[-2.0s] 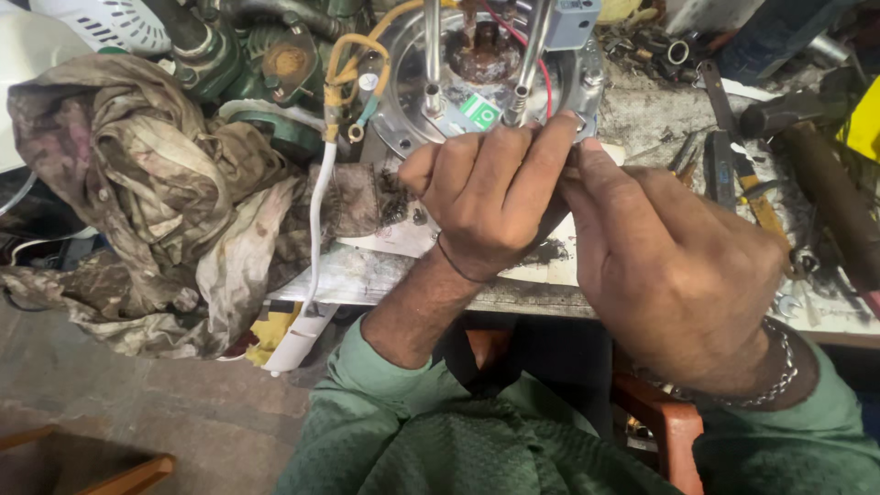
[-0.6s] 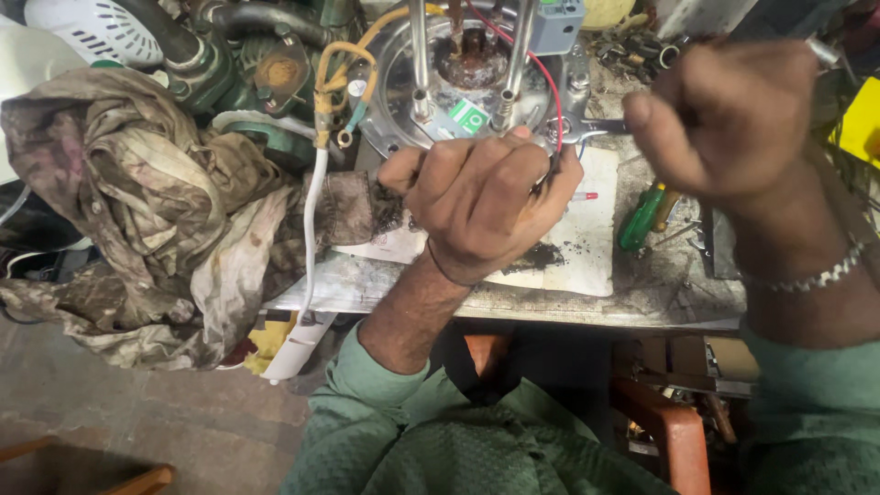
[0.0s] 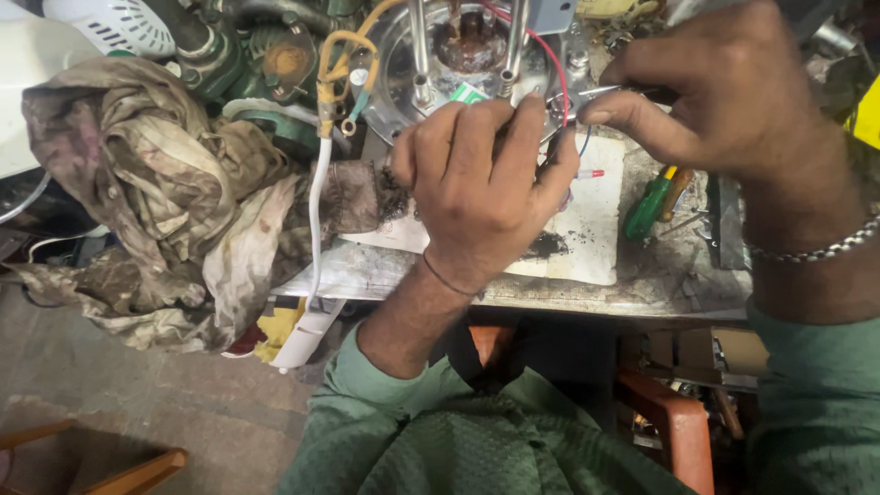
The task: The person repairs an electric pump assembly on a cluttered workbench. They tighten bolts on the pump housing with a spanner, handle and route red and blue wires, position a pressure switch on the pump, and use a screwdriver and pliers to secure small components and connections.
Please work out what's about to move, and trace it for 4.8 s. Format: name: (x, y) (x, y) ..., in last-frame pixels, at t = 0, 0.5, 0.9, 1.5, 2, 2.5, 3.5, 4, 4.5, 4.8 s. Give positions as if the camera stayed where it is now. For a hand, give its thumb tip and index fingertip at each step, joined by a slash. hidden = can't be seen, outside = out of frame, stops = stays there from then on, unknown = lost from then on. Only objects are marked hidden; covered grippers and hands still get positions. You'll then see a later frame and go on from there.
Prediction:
silver open-ended spanner: (630, 94) (613, 136) (634, 110) (603, 131) (605, 127) (639, 98) (601, 125) (623, 103) (648, 114) (600, 151)
left hand: (567, 134)/(536, 104) (561, 137)/(553, 91) (576, 126)/(551, 95) (558, 122)/(533, 111) (554, 127)/(539, 122) (567, 125)/(531, 146) (563, 124)/(541, 135) (571, 124)/(532, 146) (569, 124)/(533, 146) (571, 129)/(545, 145)
right hand: (590, 126)/(629, 93) (593, 144)/(643, 167) (598, 123)/(660, 106) (581, 161)/(619, 137) (590, 149)/(634, 146) (628, 124)/(625, 86) (600, 150)/(624, 139) (601, 111)/(596, 102) (642, 124)/(638, 79) (611, 169)/(631, 123)

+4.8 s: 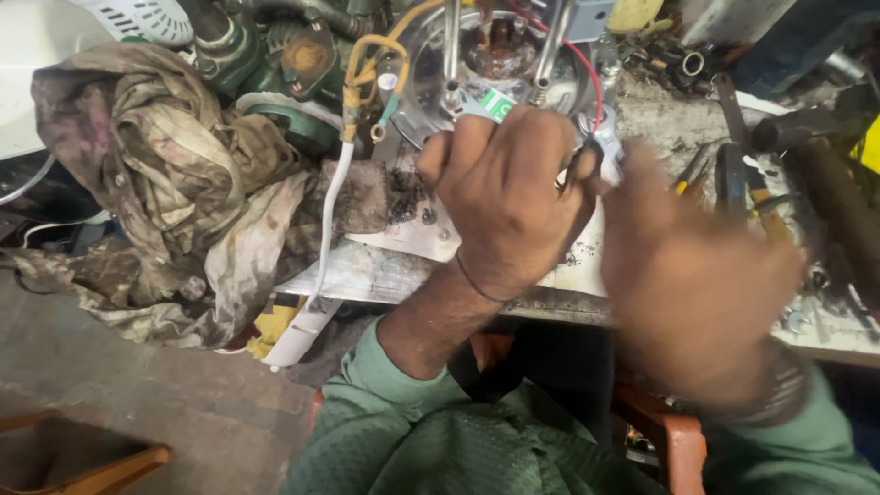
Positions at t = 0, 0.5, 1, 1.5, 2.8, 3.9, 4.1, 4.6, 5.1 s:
silver open-ended spanner: (613, 165) (622, 188) (653, 150) (657, 120) (654, 133) (652, 121) (621, 195) (668, 142) (642, 161)
left hand: (586, 141)/(560, 155) (577, 164)/(560, 145) (593, 154)/(557, 163) (594, 147)/(554, 165) (592, 139)/(550, 159) (587, 137)/(541, 159) (578, 151)/(546, 163) (574, 160)/(558, 123) (536, 171)/(593, 107)
right hand: (623, 183)/(646, 139) (621, 218)/(635, 159) (667, 175)/(674, 139) (656, 117)/(631, 103) (662, 143)/(663, 104) (646, 109)/(653, 83) (629, 228)/(649, 183) (690, 161)/(693, 139) (584, 171)/(585, 146)

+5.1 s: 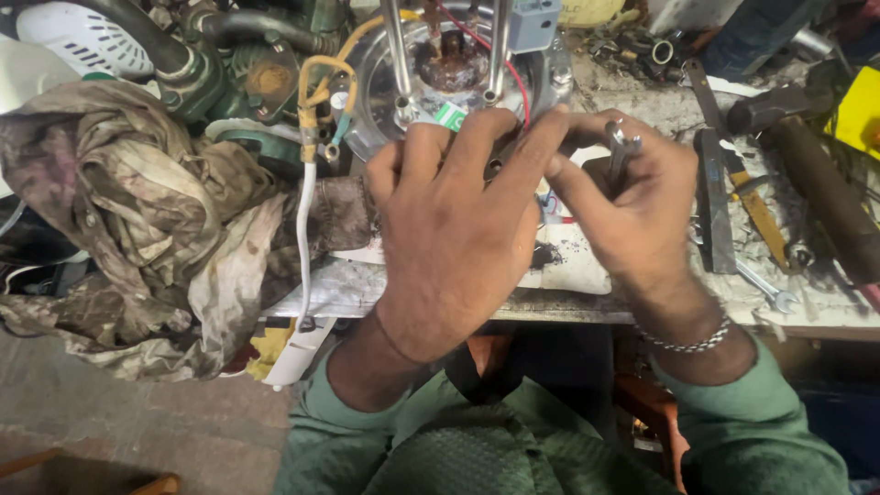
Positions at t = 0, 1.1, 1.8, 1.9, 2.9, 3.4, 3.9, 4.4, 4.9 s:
silver open-ended spanner: (619, 154) (624, 170) (598, 189) (601, 185) (661, 145) (644, 156) (656, 172) (599, 170) (598, 169)
left hand: (512, 174)/(561, 108) (551, 125)/(537, 108) (540, 120)/(541, 100) (539, 117)/(544, 97) (505, 133)/(518, 117) (539, 172)/(523, 122) (533, 149)/(517, 129) (537, 153)/(493, 136) (541, 155)/(496, 151)
right hand: (562, 169)/(562, 143) (540, 151)/(547, 138) (529, 146)/(544, 137) (527, 147)/(541, 137) (661, 158)/(620, 114) (641, 155)/(645, 140) (636, 186)/(652, 145) (587, 181)/(587, 150) (595, 196)/(593, 157)

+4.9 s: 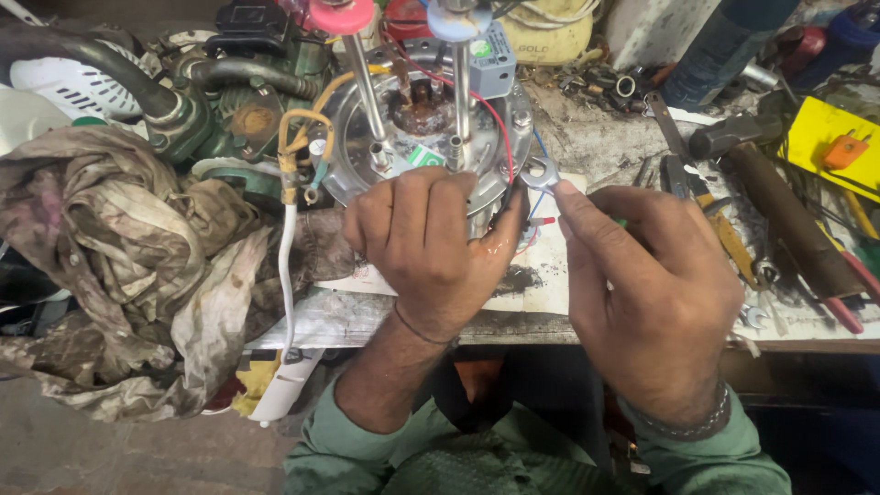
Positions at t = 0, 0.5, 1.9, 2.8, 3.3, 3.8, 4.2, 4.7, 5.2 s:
silver open-ended spanner: (567, 197) (546, 195) (581, 172) (591, 204) (615, 130) (573, 164) (566, 146) (583, 146) (582, 118)
left hand: (516, 184)/(472, 181) (520, 180)/(474, 185) (522, 177)/(477, 197) (524, 190)/(470, 203) (547, 176)/(468, 204) (532, 173)/(477, 196) (519, 163)/(522, 154) (520, 164)/(483, 186) (535, 159)/(500, 168)
right hand: (567, 221)/(561, 186) (547, 222)/(542, 183) (581, 184)/(587, 163) (589, 207)/(602, 184) (624, 137)/(624, 116) (564, 187)/(578, 152) (569, 167)/(576, 130) (554, 165)/(596, 148) (576, 143)/(604, 111)

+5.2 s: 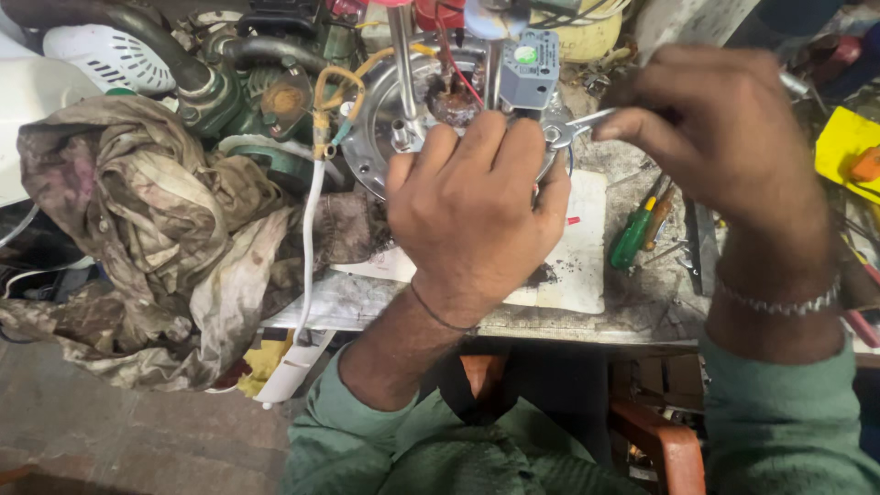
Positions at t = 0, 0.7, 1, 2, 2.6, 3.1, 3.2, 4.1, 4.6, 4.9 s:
silver open-ended spanner: (608, 115) (616, 141) (612, 110) (634, 161) (601, 184) (624, 116) (614, 102) (625, 102) (632, 155) (628, 87)
left hand: (559, 154)/(525, 159) (554, 148)/(526, 164) (558, 157)/(527, 174) (560, 162)/(528, 181) (554, 162)/(528, 176) (561, 160)/(534, 175) (556, 161)/(529, 174) (546, 155)/(531, 174) (561, 166)/(529, 174) (568, 154)/(539, 157)
right hand: (601, 141)/(631, 109) (628, 151)/(629, 127) (611, 117)/(611, 93) (662, 166)/(665, 162) (609, 204)/(608, 184) (631, 128)/(632, 97) (625, 101)/(627, 70) (635, 100)/(672, 79) (671, 165)/(683, 165) (667, 68)/(680, 32)

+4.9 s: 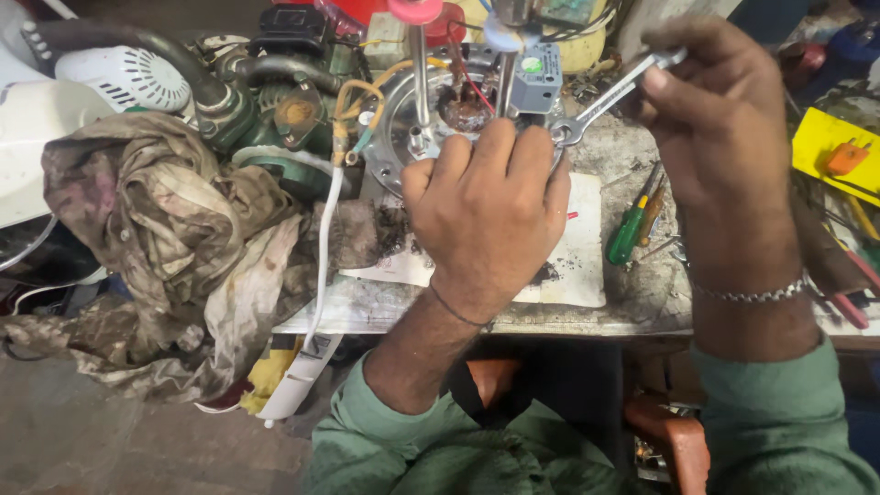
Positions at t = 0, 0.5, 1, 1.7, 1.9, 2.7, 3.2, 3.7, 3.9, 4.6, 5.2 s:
silver open-ended spanner: (616, 94) (598, 73) (587, 72) (559, 111) (564, 87) (598, 54) (634, 132) (623, 148) (609, 161) (670, 123) (639, 233)
round steel pump assembly with pipes and wires: (465, 129) (465, 136) (462, 137) (462, 139) (461, 134) (459, 138) (458, 141) stops
left hand: (563, 157)/(537, 160) (553, 168)/(536, 186) (548, 166)/(527, 192) (525, 167)/(525, 179) (539, 164)/(521, 177) (558, 157)/(519, 180) (532, 166)/(517, 179) (526, 181)/(524, 193) (524, 174)/(522, 192) (556, 174)/(514, 197) (524, 186)/(511, 191)
right hand: (651, 75)/(660, 42) (605, 64)/outside (594, 42)/outside (583, 89)/(602, 48) (564, 30)/(578, 5) outside (551, 161)/(571, 130) (545, 158)/(561, 136) (555, 166)/(555, 141) (587, 152)/(576, 130) (579, 197)/(551, 166)

